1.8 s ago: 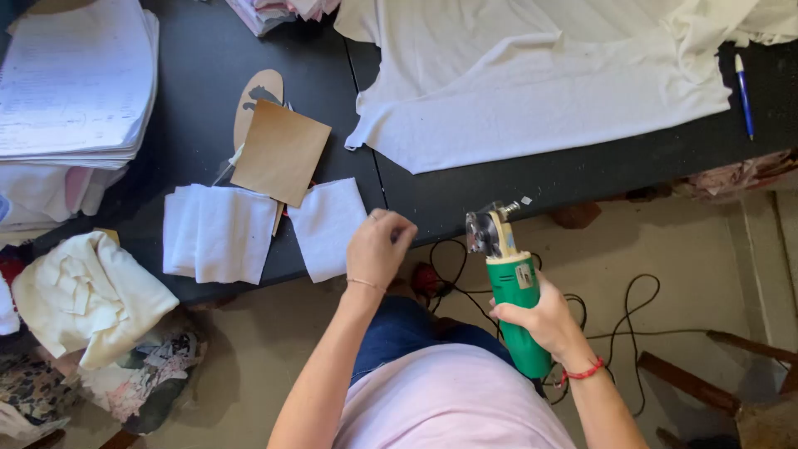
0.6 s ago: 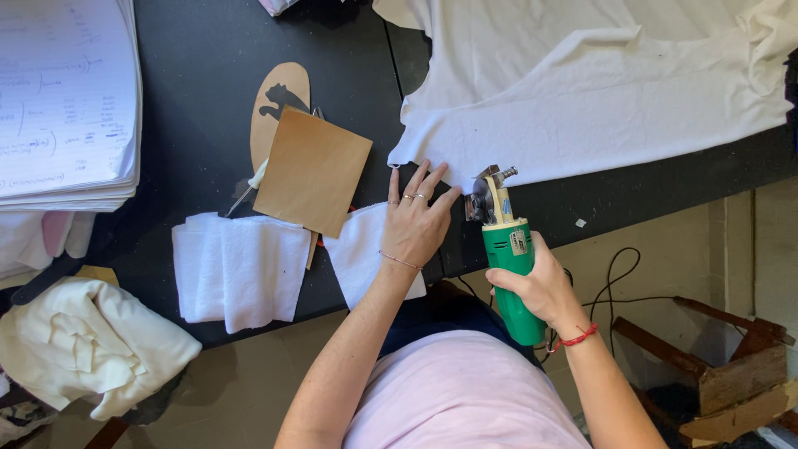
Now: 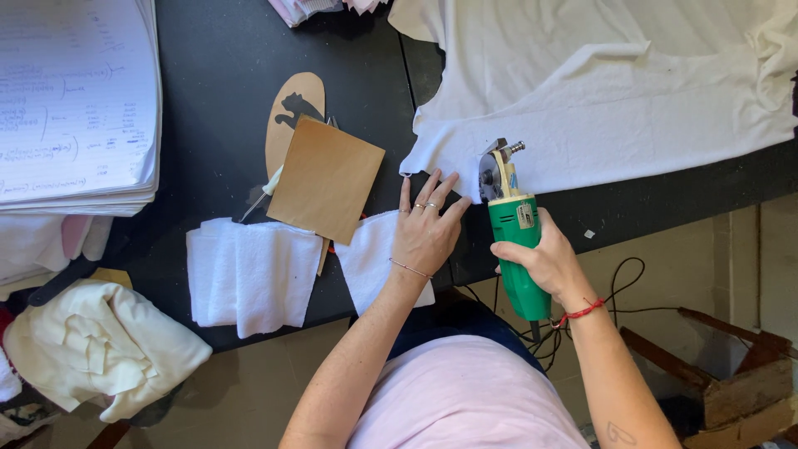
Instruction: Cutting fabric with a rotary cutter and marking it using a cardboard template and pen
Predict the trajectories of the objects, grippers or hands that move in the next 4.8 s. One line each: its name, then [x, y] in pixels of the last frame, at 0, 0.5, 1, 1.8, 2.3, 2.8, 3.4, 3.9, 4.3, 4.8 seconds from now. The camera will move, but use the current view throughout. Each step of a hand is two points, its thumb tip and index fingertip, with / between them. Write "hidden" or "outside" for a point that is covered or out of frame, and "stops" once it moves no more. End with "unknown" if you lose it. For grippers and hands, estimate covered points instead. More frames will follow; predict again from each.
green electric rotary cutter: [515, 228] [508, 173] [622, 284] [630, 207] [627, 159] [740, 255] [737, 210] [731, 135] [789, 226] outside
left hand: [454, 212]/[466, 201] [457, 213]/[469, 200] [496, 191]/[507, 196] [563, 211]/[577, 183] [566, 213]/[578, 185] [604, 197]/[616, 186] [657, 192]/[675, 166] [662, 192]/[680, 163] [671, 165]/[684, 160] [760, 161]/[779, 142]
right hand: [488, 252]/[508, 223] [479, 200]/[503, 174] [609, 306]/[614, 286] [606, 226]/[618, 204] [611, 178]/[625, 156] [725, 274]/[725, 256] [716, 229]/[719, 208] [716, 145]/[723, 135] [795, 249]/[765, 203] outside

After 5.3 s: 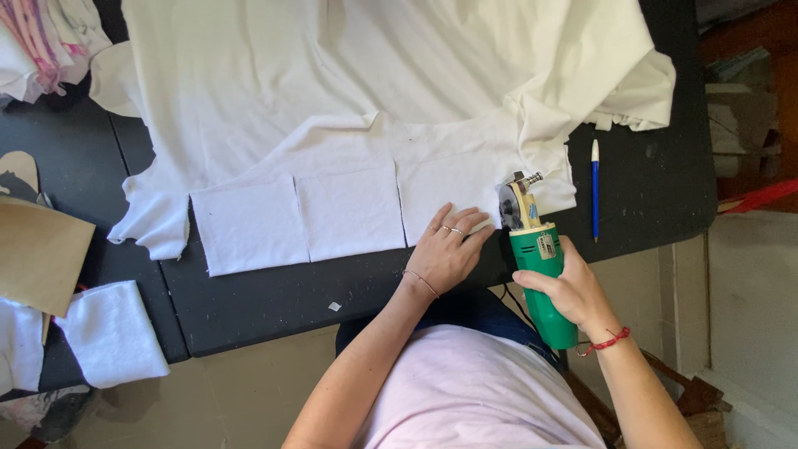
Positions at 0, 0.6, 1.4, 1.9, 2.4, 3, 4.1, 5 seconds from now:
green electric rotary cutter: [537, 256] [538, 186] [524, 129] [456, 139] [388, 149] [303, 160] [171, 182] [629, 226]
white cut fabric square: [249, 226] [249, 226] [249, 226] [249, 226] [249, 226] [249, 226] [249, 226] [279, 214]
left hand: [479, 242]/[491, 230] [472, 241]/[483, 228] [357, 234]/[367, 224] [349, 240]/[354, 230] [352, 250]/[359, 234] [267, 243]/[262, 229] [161, 251]/[143, 235] [263, 218]/[230, 242]
right hand: [520, 273]/[542, 249] [525, 221]/[538, 182] [549, 159]/[508, 127] [481, 166]/[455, 142] [416, 174]/[388, 144] [335, 188]/[319, 154] [210, 211]/[205, 177] [591, 239]/[658, 228]

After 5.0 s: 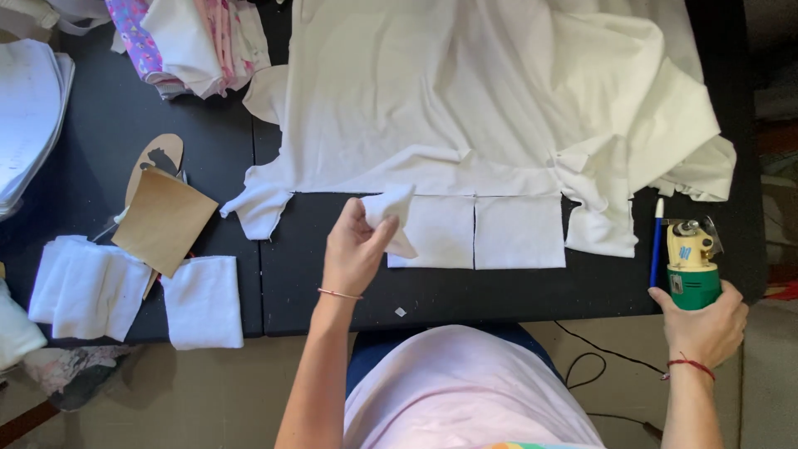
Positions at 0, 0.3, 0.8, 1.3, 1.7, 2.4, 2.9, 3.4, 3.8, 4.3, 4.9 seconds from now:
white cut fabric square: [393, 218] [451, 224] [438, 233] hidden hidden hidden hidden hidden hidden hidden hidden
white cut fabric squares: [520, 232] [520, 232] [524, 224] [433, 228] [439, 229] [275, 296] [211, 285] [179, 276] [179, 270] [164, 263] [60, 251]
folded white fabric bundle: [100, 291] [100, 291] [100, 291] [100, 291] [100, 291] [100, 291] [96, 281] [107, 286] [98, 285] [88, 288] [163, 268]
left hand: [393, 217]/[363, 232] [420, 228]/[408, 221] [399, 251]/[389, 224] [382, 245]/[378, 232] [429, 248]/[413, 238] [248, 304]/[247, 277] [75, 309]/[27, 311] [49, 315]/[40, 315] [1, 308]/[10, 293] [1, 305]/[10, 293] [64, 289]/[78, 262]
right hand: [653, 290]/[722, 288] [653, 289]/[727, 279] [522, 250]/[521, 248] [414, 272]/[417, 261] [453, 253]/[445, 239] [259, 314]/[260, 242] [190, 296]/[207, 268] [173, 280]/[190, 257] [184, 272]/[204, 249] [187, 264]/[204, 242] [141, 253]/[132, 265]

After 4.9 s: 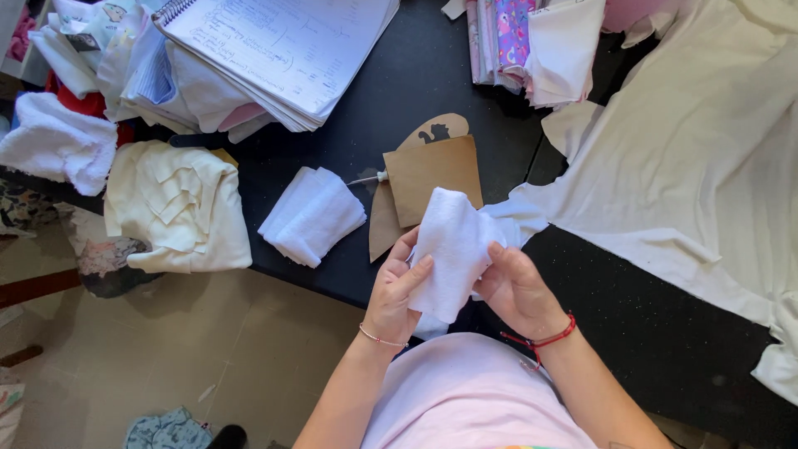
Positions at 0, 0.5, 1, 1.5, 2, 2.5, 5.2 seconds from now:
folded white fabric bundle: [449, 253] [463, 248] [514, 295] [509, 264] [504, 263] [505, 273] [414, 128]
left hand: [429, 256]/[427, 228] [467, 286]/[448, 232] [481, 270]/[486, 250] [395, 251]/[394, 232] [304, 226]/[273, 209] [330, 235]/[303, 237] unknown
right hand: [494, 248]/[474, 252] [461, 276]/[465, 256] [506, 295]/[513, 271] [505, 260]/[526, 244] [490, 263]/[518, 255] [492, 272]/[531, 255] [571, 54]/[590, 42]

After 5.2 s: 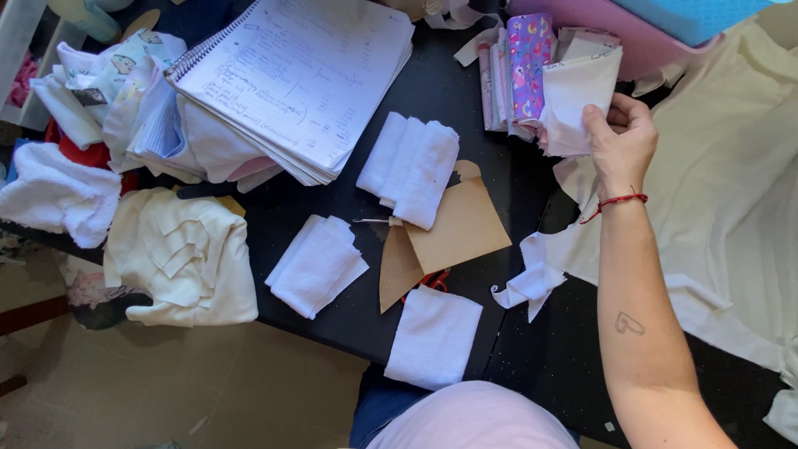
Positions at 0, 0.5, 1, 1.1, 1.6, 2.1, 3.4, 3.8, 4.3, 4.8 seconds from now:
folded white fabric bundle: [315, 266] [315, 266] [315, 266] [315, 266] [315, 266] [315, 266] [328, 259] [328, 261] [371, 253] [424, 172]
purple patterned folded fabric: [529, 67] [529, 67] [529, 67] [529, 67] [535, 46] [550, 50] [489, 74] stops
white fabric with black lettering: [579, 100] [568, 96] [579, 97] [578, 99] [593, 88] [593, 88] [593, 88] [593, 88] [578, 97] [580, 99]
pale pink folded fabric stack: [494, 85] [494, 85] [494, 85] [494, 85] [494, 85] [504, 84] [447, 74] stops
right hand: [590, 108]/[608, 95] [573, 109]/[595, 87] [590, 103]/[615, 81] [591, 105]/[620, 82] [501, 103]/[530, 45] [533, 90]/[555, 39] [515, 110]/[514, 93] [528, 131]/[526, 110] [549, 131]/[554, 111] [570, 126]/[576, 105]

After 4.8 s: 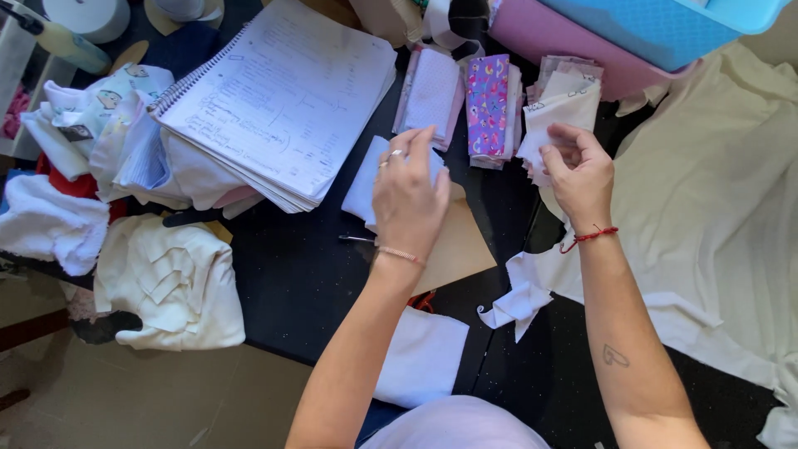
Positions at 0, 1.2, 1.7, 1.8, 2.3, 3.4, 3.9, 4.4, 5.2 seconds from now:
white fabric square stack: [421, 357] [421, 357] [421, 357] [421, 357] [421, 357] [421, 357] [424, 355] [436, 358] [441, 362]
white fabric with black lettering: [560, 118] [557, 126] [561, 123] [562, 122] [560, 123] [495, 118] [496, 144] stops
pink floral folded fabric: hidden [491, 111] [497, 103] [509, 87] [421, 103] stops
left hand: [440, 174]/[431, 131] [490, 133]/[470, 118] [506, 126]/[490, 117] [505, 110]/[494, 101] [486, 129]/[497, 102] [491, 131]/[472, 99] [407, 364]/[392, 340] [407, 368]/[414, 364] [439, 372]/[449, 375]
right hand: [547, 148]/[553, 128] [554, 148]/[555, 129] [558, 148]/[567, 124] [563, 146]/[573, 122] [574, 139]/[594, 117] [540, 189]/[538, 175] [470, 356]/[472, 330] [464, 360]/[465, 336] [566, 428]/[554, 397]

